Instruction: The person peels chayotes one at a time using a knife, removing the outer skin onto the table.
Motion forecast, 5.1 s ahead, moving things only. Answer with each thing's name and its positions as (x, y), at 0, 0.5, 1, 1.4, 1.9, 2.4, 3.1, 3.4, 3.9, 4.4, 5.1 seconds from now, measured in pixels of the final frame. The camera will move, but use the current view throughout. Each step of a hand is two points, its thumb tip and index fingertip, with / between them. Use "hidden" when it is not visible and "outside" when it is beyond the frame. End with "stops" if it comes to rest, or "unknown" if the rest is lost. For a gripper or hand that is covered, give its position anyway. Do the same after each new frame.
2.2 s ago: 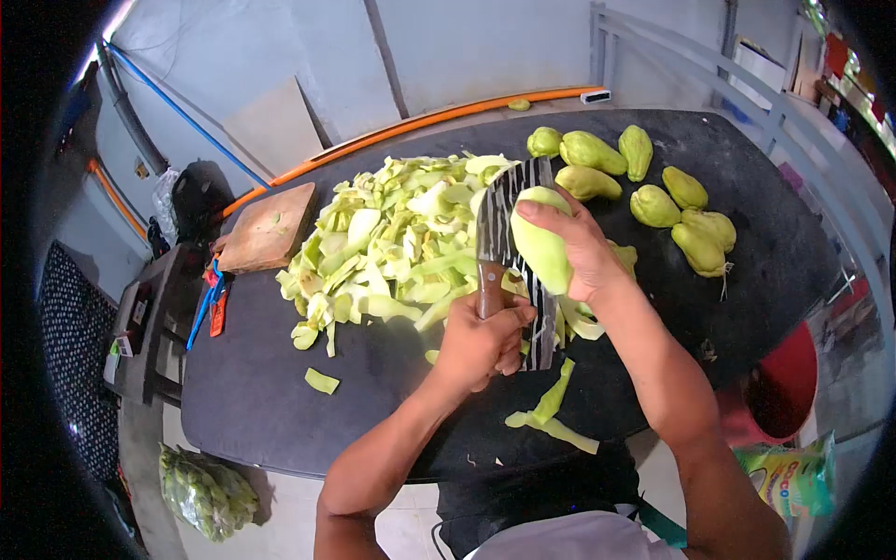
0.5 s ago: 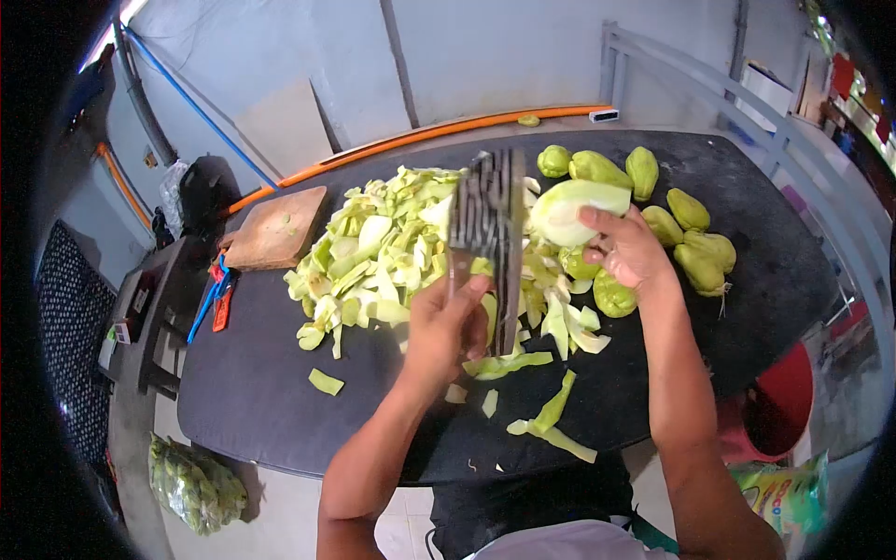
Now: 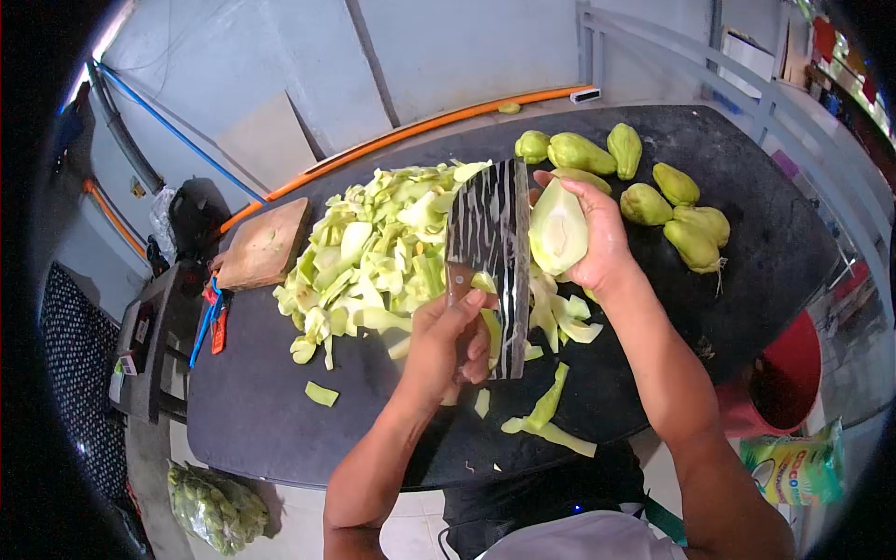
striped cleaver with wooden handle: (487, 259) (491, 266) (494, 267) (494, 264) (497, 264) (469, 251) (481, 263) stops
peeled chayote half: (557, 230) (560, 236) (553, 247) (545, 256) (545, 245) (545, 235) (540, 242) (534, 245) (533, 244) (529, 245) (528, 252)
left hand: (476, 290)/(492, 308) (475, 291)/(492, 315) (477, 291)/(500, 316) (484, 293)/(499, 315) (493, 294)/(496, 318) (458, 278)/(473, 305) (469, 285)/(485, 316) (471, 285)/(490, 314) (478, 287)/(488, 316) (481, 291)/(488, 319) (483, 291)/(494, 319)
right hand: (567, 179)/(536, 175) (551, 175)/(545, 174) (539, 183)/(533, 182) (525, 192)/(533, 190) (527, 190)/(484, 212) (589, 166)/(528, 181) (533, 180)/(509, 192) (502, 217)/(508, 205) (501, 224)/(505, 207) (501, 218)/(503, 207) (495, 224)/(494, 216)

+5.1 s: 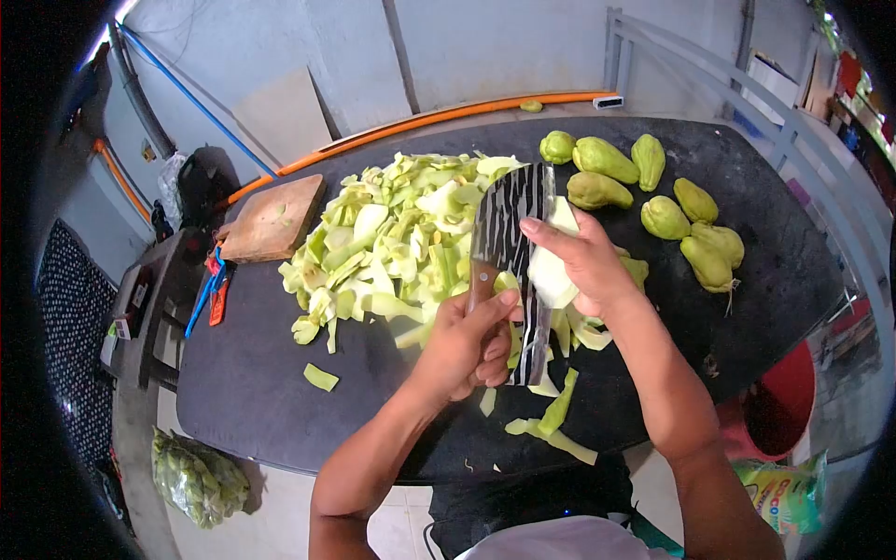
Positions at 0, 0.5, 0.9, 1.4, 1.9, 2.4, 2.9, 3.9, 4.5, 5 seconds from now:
striped cleaver with wooden handle: (508, 260) (509, 258) (426, 213) (595, 293) (603, 298) (584, 281) (481, 222) (400, 190) (381, 204) (414, 433)
peeled chayote half: (556, 253) (549, 260) (557, 246) (591, 240) (595, 245) (576, 248) (558, 256) hidden hidden hidden
left hand: (507, 289)/(514, 318) (511, 290)/(517, 319) (440, 258)/(454, 268) (537, 359)/(548, 299) (537, 365)/(548, 300) (539, 348)/(538, 293) (469, 279)/(453, 255) (406, 260)/(405, 234) (398, 255)/(379, 239) (376, 460)/(370, 446)
right hand: (526, 221)/(524, 212) (521, 222)/(520, 216) (577, 186)/(544, 198) (668, 215)/(597, 204) (668, 207)/(605, 232) (630, 204)/(583, 234) (604, 184)/(523, 195) (817, 358)/(820, 357) (481, 323)/(458, 327) (508, 305)/(495, 280)

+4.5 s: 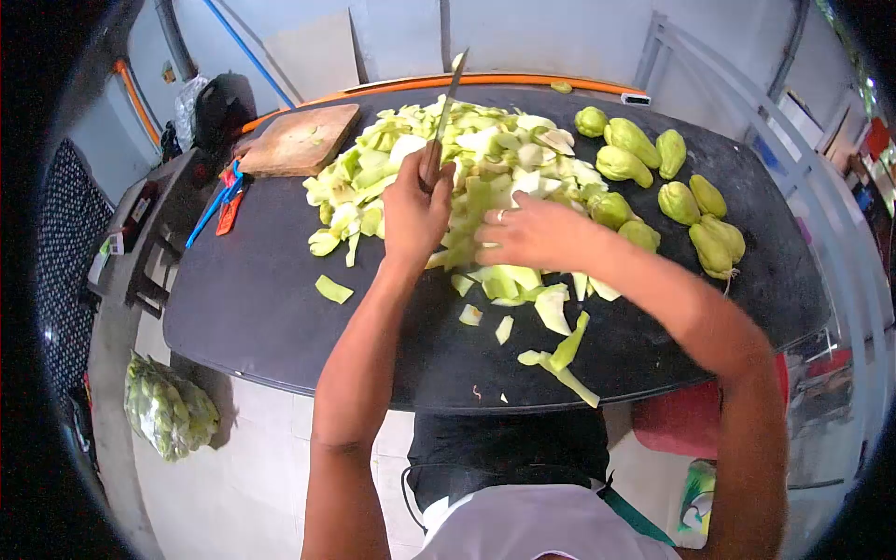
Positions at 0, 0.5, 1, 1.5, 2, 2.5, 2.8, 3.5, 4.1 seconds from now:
striped cleaver with wooden handle: (442, 123) (462, 321) (499, 277) (492, 162) (554, 213) (565, 224) (568, 228) (582, 233) (511, 146)
peeled chayote half: (544, 222) (534, 235) (686, 174) (630, 195) (633, 199) (641, 200) stops
left hand: (448, 171)/(432, 155) (418, 347)/(413, 333) (471, 297)/(466, 287) (478, 175)/(462, 197) (545, 237)/(545, 250) (552, 246)/(553, 262) (558, 247)/(560, 267) (577, 263)/(571, 282) (501, 213)/(481, 192)
right hand: (511, 252)/(488, 253) (539, 239)/(532, 213) (689, 145)/(666, 141) (637, 164)/(613, 155) (636, 162)/(604, 157) (639, 165)/(617, 162) (628, 169)/(609, 165) (613, 176)/(590, 173) (671, 185)/(621, 169)

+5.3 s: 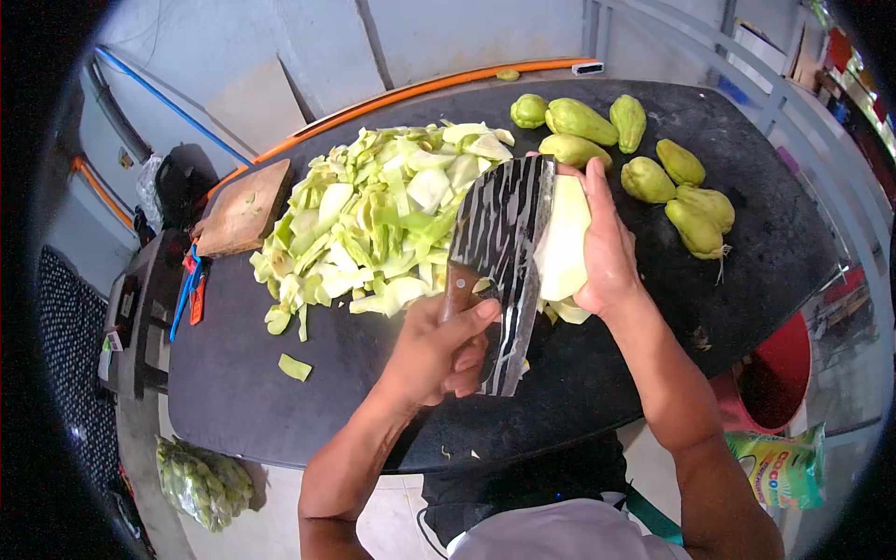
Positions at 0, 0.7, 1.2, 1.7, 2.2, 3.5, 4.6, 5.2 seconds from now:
striped cleaver with wooden handle: (494, 263) (496, 264) (497, 260) (583, 269) (603, 303) (444, 205) (361, 105) (383, 184)
peeled chayote half: (563, 238) (543, 257) (540, 257) (582, 229) (607, 237) (553, 248) hidden hidden
whole green chayote: (647, 181) (647, 181) (647, 181) (647, 181) (647, 181) (647, 181) (647, 181) (635, 151)
left hand: (490, 300)/(492, 321) (505, 303)/(486, 332) (505, 300)/(485, 325) (515, 350)/(521, 290) (545, 367)/(544, 304) (431, 271)/(422, 249) (387, 197)/(355, 143) (388, 255)/(367, 218)
right hand: (599, 160)/(540, 162) (507, 224)/(509, 191) (513, 215)/(512, 193) (669, 202)/(589, 187) (707, 236)/(625, 209) (600, 170)/(525, 184) (803, 255)/(807, 241) (632, 178)/(627, 135)

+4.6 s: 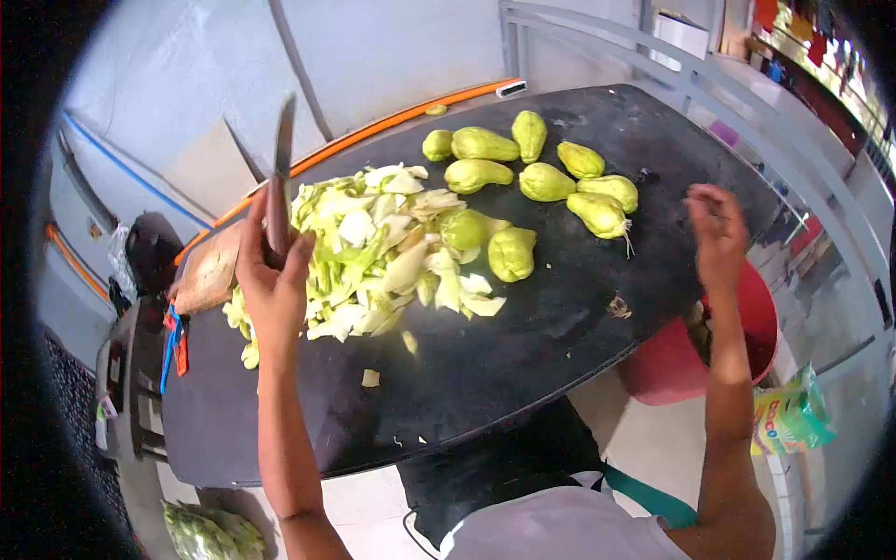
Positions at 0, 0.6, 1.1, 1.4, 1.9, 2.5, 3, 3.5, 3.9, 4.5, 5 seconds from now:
striped cleaver with wooden handle: (281, 175) (312, 227) (337, 228) (391, 250) (420, 271) (396, 267) (351, 242) (349, 244) (396, 245) (422, 269) (423, 282)
whole green chayote: (546, 182) (525, 159) (419, 206) (438, 254) (437, 259) (435, 266) (416, 219) (423, 234) (421, 252) (421, 225) (436, 225)
left hand: (306, 234)/(282, 201) (323, 281)/(305, 255) (343, 287)/(323, 259) (362, 315)/(351, 267) (383, 325)/(372, 268) (362, 311)/(356, 268) (349, 288)/(338, 267) (345, 288)/(335, 268) (374, 308)/(361, 265) (395, 329)/(371, 263) (392, 323)/(371, 266)
right hand: (693, 205)/(696, 191) (524, 184)/(514, 148) (411, 200)/(409, 193) (419, 233)/(414, 224) (430, 261)/(432, 223) (413, 265)/(415, 237) (444, 209)/(409, 181) (422, 225)/(407, 231) (425, 221)/(404, 231) (435, 252)/(419, 245) (433, 269)/(426, 254)

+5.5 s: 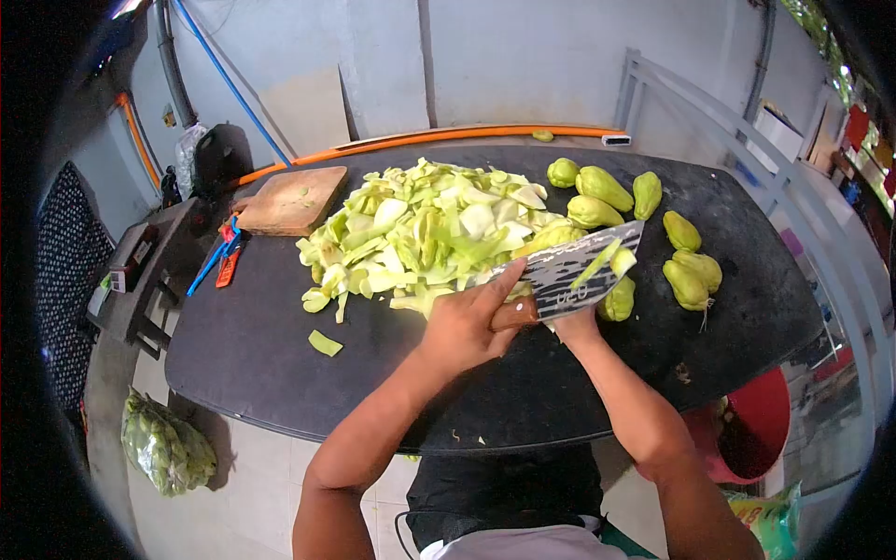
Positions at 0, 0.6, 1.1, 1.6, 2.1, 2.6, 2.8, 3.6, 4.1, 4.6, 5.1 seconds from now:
striped cleaver with wooden handle: (563, 277) (560, 279) (551, 301) (547, 272) (540, 263) (545, 262) (548, 283) (488, 245) (564, 282) (551, 278) (538, 264)
whole green chayote: (554, 241) (551, 244) (554, 249) (553, 238) (548, 238) (560, 234) (550, 239) (558, 260) (551, 250) (542, 249) (565, 268)
left hand: (507, 317)/(522, 259) (509, 319)/(522, 262) (496, 317)/(514, 265) (497, 306)/(508, 254) (490, 298)/(498, 254) (494, 305)/(502, 250) (487, 317)/(501, 256) (455, 286)/(462, 253) (504, 322)/(519, 263) (492, 315)/(509, 261) (485, 307)/(496, 265)
right hand: (534, 287)/(546, 262) (534, 292)/(541, 267) (539, 286)/(534, 269) (543, 272)/(556, 246) (553, 263)/(555, 247) (565, 256)/(551, 248) (563, 268)/(531, 261) (559, 274)/(542, 261) (549, 295)/(556, 267) (545, 292)/(550, 263) (546, 276)/(548, 258)

